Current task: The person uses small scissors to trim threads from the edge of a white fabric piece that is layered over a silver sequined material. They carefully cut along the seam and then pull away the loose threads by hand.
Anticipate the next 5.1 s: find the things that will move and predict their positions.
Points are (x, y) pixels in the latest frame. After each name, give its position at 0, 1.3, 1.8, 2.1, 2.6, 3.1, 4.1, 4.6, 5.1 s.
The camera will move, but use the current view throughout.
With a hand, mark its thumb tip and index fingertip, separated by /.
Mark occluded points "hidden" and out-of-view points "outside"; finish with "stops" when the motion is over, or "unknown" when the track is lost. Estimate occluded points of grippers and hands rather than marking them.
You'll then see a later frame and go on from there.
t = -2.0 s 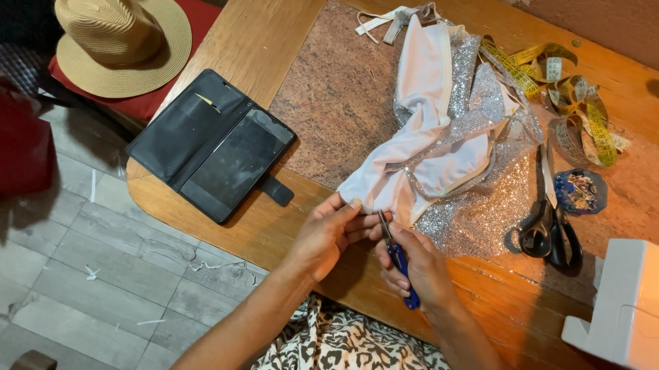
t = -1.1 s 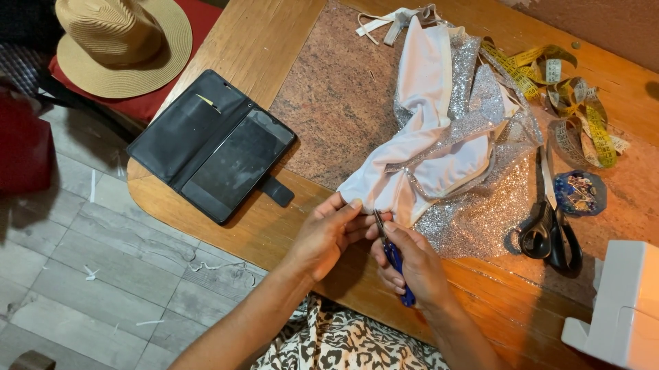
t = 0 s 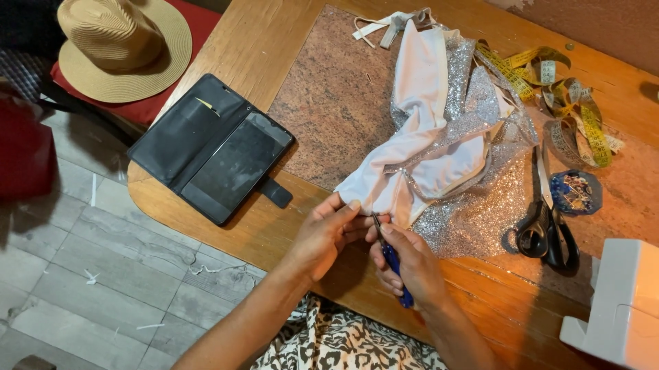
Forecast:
small blue-handled thread scissors: (392, 258) (425, 228) (394, 254) (394, 253) (394, 255) (393, 255) (391, 256) (419, 221) (405, 220)
left hand: (359, 207)/(364, 198) (362, 200)/(358, 206) (361, 204)/(352, 207) (361, 203)/(353, 203) (360, 203)/(356, 197) (361, 204)/(357, 198) (362, 206)/(357, 198) (362, 201)/(356, 203) (367, 204)/(363, 205)
right hand: (383, 225)/(368, 241) (426, 206)/(408, 204) (383, 220)/(363, 237) (383, 221)/(363, 237) (382, 219)/(364, 235) (378, 219)/(367, 236) (375, 219)/(364, 236) (383, 213)/(402, 210) (362, 213)/(382, 203)

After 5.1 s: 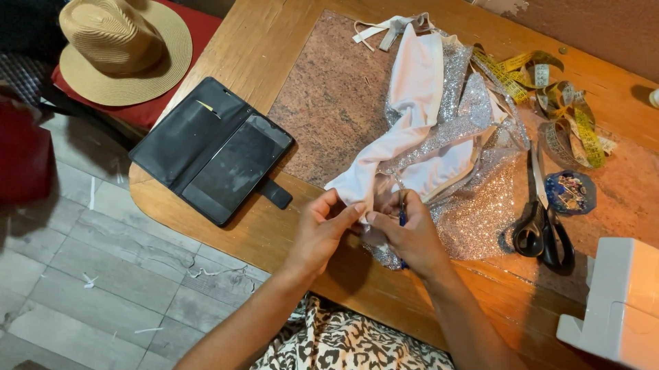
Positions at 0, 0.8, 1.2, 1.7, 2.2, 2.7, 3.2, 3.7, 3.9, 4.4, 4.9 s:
small blue-handled thread scissors: (403, 220) (404, 246) (390, 251) (389, 250) (386, 250) (384, 249) (401, 218) (413, 221) (391, 257) (387, 252) (387, 251)
left hand: (366, 204)/(362, 205) (356, 195)/(351, 193) (356, 193)/(351, 193) (353, 193)/(348, 191) (361, 208)/(346, 196) (358, 206)/(342, 194) (367, 207)/(350, 195) (359, 204)/(345, 197) stops
right hand: (361, 213)/(380, 204) (396, 207)/(374, 216) (379, 214)/(360, 232) (379, 212)/(360, 230) (376, 214)/(359, 233) (380, 211)/(358, 227) (368, 212)/(385, 200) (393, 201)/(389, 198) (381, 218)/(358, 238) (373, 216)/(359, 233) (373, 214)/(361, 231)

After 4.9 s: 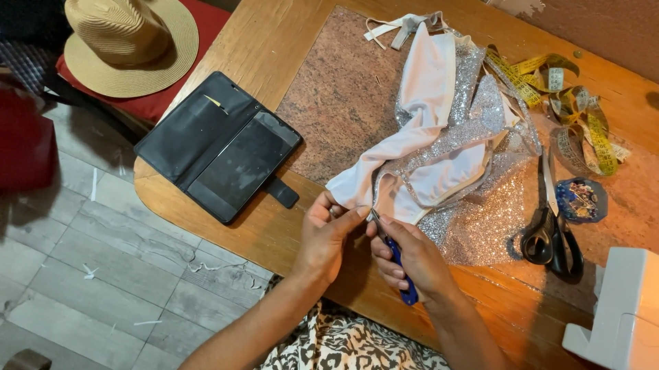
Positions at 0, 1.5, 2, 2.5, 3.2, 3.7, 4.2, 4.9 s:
small blue-handled thread scissors: (395, 255) (395, 256) (411, 226) (411, 226) (425, 247) (403, 259) stops
right hand: (382, 217)/(369, 234) (380, 216)/(367, 231) (377, 209)/(385, 202) (384, 213)/(397, 201) (423, 215)/(402, 211) (389, 219)/(368, 232) stops

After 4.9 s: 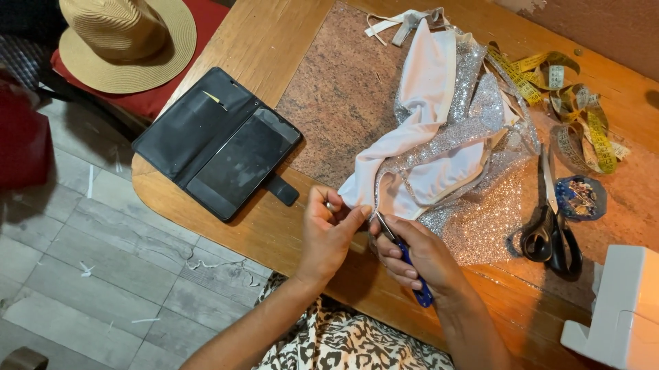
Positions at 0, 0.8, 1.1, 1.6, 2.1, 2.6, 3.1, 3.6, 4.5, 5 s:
small blue-handled thread scissors: (406, 257) (402, 254) (402, 253) (403, 253) (403, 253) (399, 255) (398, 255) (408, 221) (409, 225) (418, 229)
left hand: (380, 206)/(347, 202) (371, 203)/(337, 200) (364, 203)/(335, 198) (376, 202)/(342, 197) (377, 202)/(343, 198) (381, 204)/(346, 200) (369, 203)/(338, 199) (371, 203)/(339, 198) (363, 200)/(335, 195) (360, 205)/(331, 192)
right hand: (387, 216)/(370, 231) (384, 213)/(367, 228) (386, 211)/(368, 228) (385, 213)/(367, 230) (385, 212)/(366, 229) (384, 213)/(367, 226) (380, 214)/(368, 227) (373, 210)/(388, 199) (374, 215)/(392, 197) (384, 217)/(400, 199)

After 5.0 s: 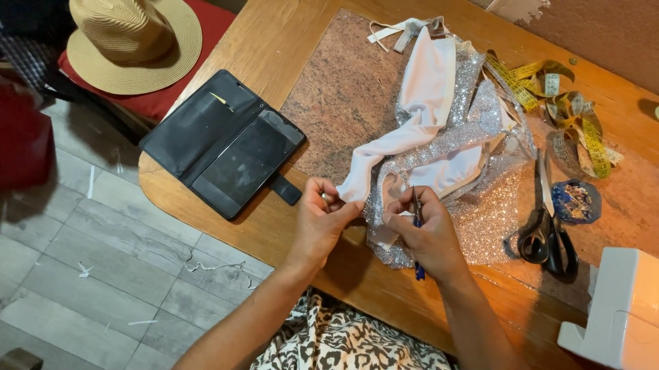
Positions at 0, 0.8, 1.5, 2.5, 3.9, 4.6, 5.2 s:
small blue-handled thread scissors: (418, 228) (392, 203) (406, 203) (392, 198) (386, 196) stops
left hand: (362, 204)/(334, 192) (359, 200)/(330, 182) (356, 196)/(331, 178) (350, 193)/(329, 182) (352, 190)/(327, 180) (353, 197)/(325, 188) (358, 208)/(324, 190)
right hand: (385, 216)/(401, 200) (377, 208)/(367, 197) (382, 217)/(375, 208) (369, 209)/(367, 201) (363, 203)/(361, 197) (356, 202)/(359, 196) (356, 199)/(355, 195)

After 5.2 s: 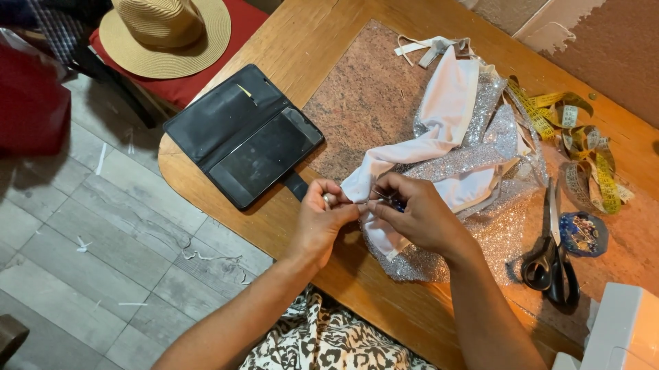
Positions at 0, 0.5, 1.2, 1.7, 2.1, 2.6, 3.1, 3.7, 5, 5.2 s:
small blue-handled thread scissors: (395, 202) (397, 200) (404, 210) (400, 208) (399, 208) (397, 206) (397, 205) (402, 199) (413, 194) (413, 195)
left hand: (371, 213)/(339, 192) (370, 211)/(339, 192) (356, 196)/(348, 191) (361, 205)/(358, 189) (364, 203)/(351, 192) (364, 201)/(350, 191) (370, 214)/(350, 192) (368, 213)/(349, 194) (383, 207)/(379, 191) (381, 206)/(377, 194)
right hand: (370, 205)/(369, 200) (365, 203)/(369, 195) (376, 217)/(372, 209) (376, 212)/(373, 206) (374, 216)/(372, 206) (373, 212)/(370, 207) (371, 206)/(371, 200) (370, 209)/(376, 189) (383, 200)/(388, 182) (381, 199)/(387, 183)

